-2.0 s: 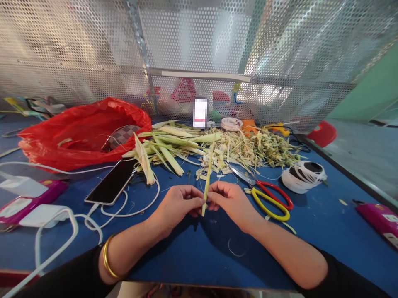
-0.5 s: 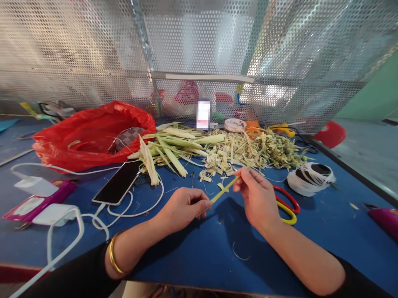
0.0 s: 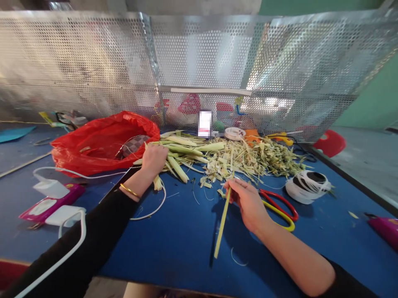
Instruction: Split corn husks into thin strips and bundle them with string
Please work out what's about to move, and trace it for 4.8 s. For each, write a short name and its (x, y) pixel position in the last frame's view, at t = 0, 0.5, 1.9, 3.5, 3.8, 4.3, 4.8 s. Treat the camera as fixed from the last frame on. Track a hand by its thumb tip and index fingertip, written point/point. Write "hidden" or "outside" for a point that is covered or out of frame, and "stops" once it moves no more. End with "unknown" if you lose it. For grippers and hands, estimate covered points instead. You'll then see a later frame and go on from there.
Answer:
thin corn husk strip: (223, 222) (210, 212) (208, 192) (213, 204) (213, 206) (223, 228) (223, 228)
thin corn husk strip: hidden (197, 186) (206, 189) (210, 200) (209, 200) (226, 219) (226, 219)
left hand: (166, 153)/(167, 157) (201, 186)/(199, 186) (205, 197)/(203, 215) (179, 152)/(185, 152) (179, 147)/(182, 147) (179, 152)/(182, 151) (182, 141)/(183, 138)
right hand: (227, 180)/(226, 189) (226, 181)/(223, 178) (268, 160)/(268, 163) (219, 207)/(226, 219) (216, 207)/(225, 217) (215, 206)/(220, 211) (215, 202)/(218, 204)

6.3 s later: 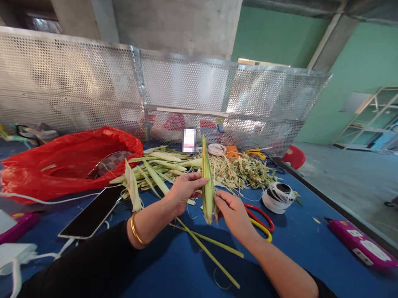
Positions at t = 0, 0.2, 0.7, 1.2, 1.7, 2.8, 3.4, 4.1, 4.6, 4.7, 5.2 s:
tapered green corn husk: (207, 180) (208, 181) (209, 183) (209, 182) (228, 176) (216, 176) (203, 186) (196, 186) (194, 189) stops
broad pale green corn husk: hidden hidden hidden hidden (201, 177) (161, 167) (164, 170) stops
left hand: (210, 179)/(208, 180) (212, 180)/(208, 181) (211, 181)/(210, 182) (221, 195)/(216, 188) (206, 185)/(207, 181) (173, 151)/(162, 142) (214, 195)/(211, 193) (199, 204)/(201, 199) (203, 201)/(203, 200) (203, 201)/(202, 200) (208, 204)/(208, 206)
right hand: (212, 196)/(206, 200) (211, 196)/(206, 200) (212, 197)/(207, 202) (215, 197)/(215, 204) (226, 191)/(225, 193) (221, 187)/(220, 192) (216, 193)/(213, 199) (205, 212)/(209, 207) (202, 212)/(206, 212) (204, 212)/(207, 214) (203, 207)/(211, 215)

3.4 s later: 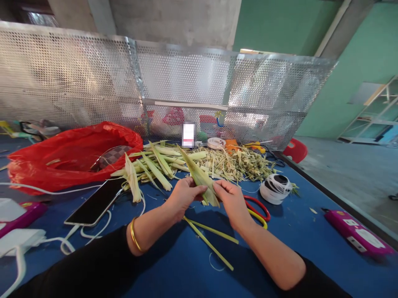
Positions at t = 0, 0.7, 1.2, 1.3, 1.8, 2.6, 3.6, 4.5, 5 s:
tapered green corn husk: (199, 177) (192, 177) (191, 180) (192, 181) (194, 181) (195, 182) (197, 175) (187, 173) (196, 186)
small pale husk scrap: hidden hidden hidden hidden hidden (205, 212) (260, 165) hidden hidden
left hand: (210, 186)/(208, 184) (196, 194)/(197, 190) (200, 192)/(200, 191) (199, 192)/(199, 191) (204, 194)/(204, 196) (209, 198)/(204, 203) (194, 187)/(192, 191) (198, 185)/(194, 187) (201, 188)/(200, 187)
right hand: (211, 184)/(209, 190) (201, 202)/(205, 197) (198, 202)/(202, 202) (200, 202)/(203, 204) (199, 197)/(207, 205) (202, 203)/(205, 207) (262, 165)/(258, 165) (202, 195)/(202, 195) (208, 195)/(212, 204)

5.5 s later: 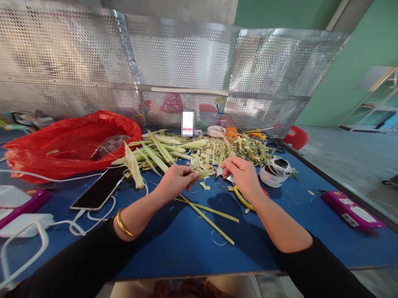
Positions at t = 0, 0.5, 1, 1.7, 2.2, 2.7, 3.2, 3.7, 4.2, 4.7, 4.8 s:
tapered green corn husk: (194, 175) (191, 178) (190, 171) (190, 165) (193, 166) (198, 163) (200, 163) stops
left hand: (201, 174)/(198, 183) (203, 179)/(203, 183) (203, 174)/(202, 173) (207, 176)/(203, 172) (207, 179)/(206, 179) (208, 182)/(206, 184) (209, 180)/(206, 186) (211, 181)/(211, 189) (211, 182)/(210, 187) stops
right hand: (223, 163)/(220, 170) (209, 182)/(207, 188) (207, 183)/(208, 189) (208, 176)/(210, 185) (205, 178)/(210, 186) (203, 182)/(207, 185) (201, 185)/(206, 188) stops

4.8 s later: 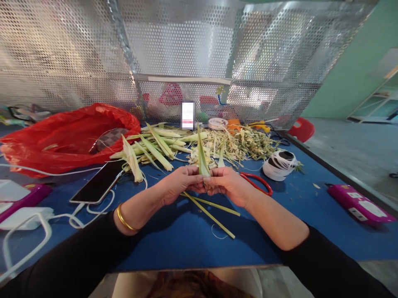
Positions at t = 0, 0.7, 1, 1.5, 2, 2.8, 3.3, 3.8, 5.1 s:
left hand: (212, 178)/(210, 181) (211, 180)/(212, 183) (209, 174)/(208, 179) (208, 175)/(210, 176) (208, 175)/(211, 177) (210, 184)/(213, 185) (209, 176)/(213, 182) (212, 177)/(214, 184) (205, 167)/(202, 172)
right hand: (203, 180)/(203, 183) (204, 183)/(201, 182) (203, 177)/(206, 181) (204, 176)/(204, 179) (205, 176)/(203, 179) (204, 179)/(202, 183) (202, 177)/(203, 183) (205, 183)/(202, 186) (207, 173)/(210, 180)

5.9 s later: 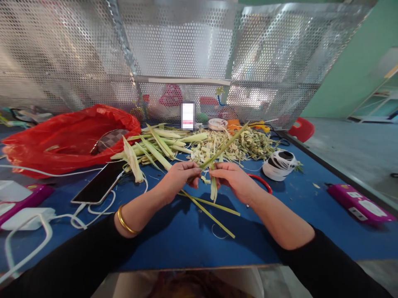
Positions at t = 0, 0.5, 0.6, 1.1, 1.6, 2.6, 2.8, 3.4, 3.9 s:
tapered green corn husk: (213, 161) (205, 170) (204, 170) (207, 177) (210, 182) (207, 198) (207, 203) (211, 206) (209, 207)
left hand: (206, 169)/(201, 177) (208, 171)/(201, 176) (207, 170)/(200, 175) (209, 177)/(202, 181) (209, 173)/(205, 179) (213, 173)/(207, 182) (210, 170)/(204, 179) (207, 171)/(199, 179) (212, 170)/(204, 179)
right hand: (209, 173)/(211, 179) (204, 180)/(208, 186) (206, 178)/(210, 185) (206, 169)/(212, 179) (207, 173)/(214, 182) (206, 174)/(213, 182) (206, 176)/(213, 183) (210, 168)/(215, 178) (220, 157)/(219, 166)

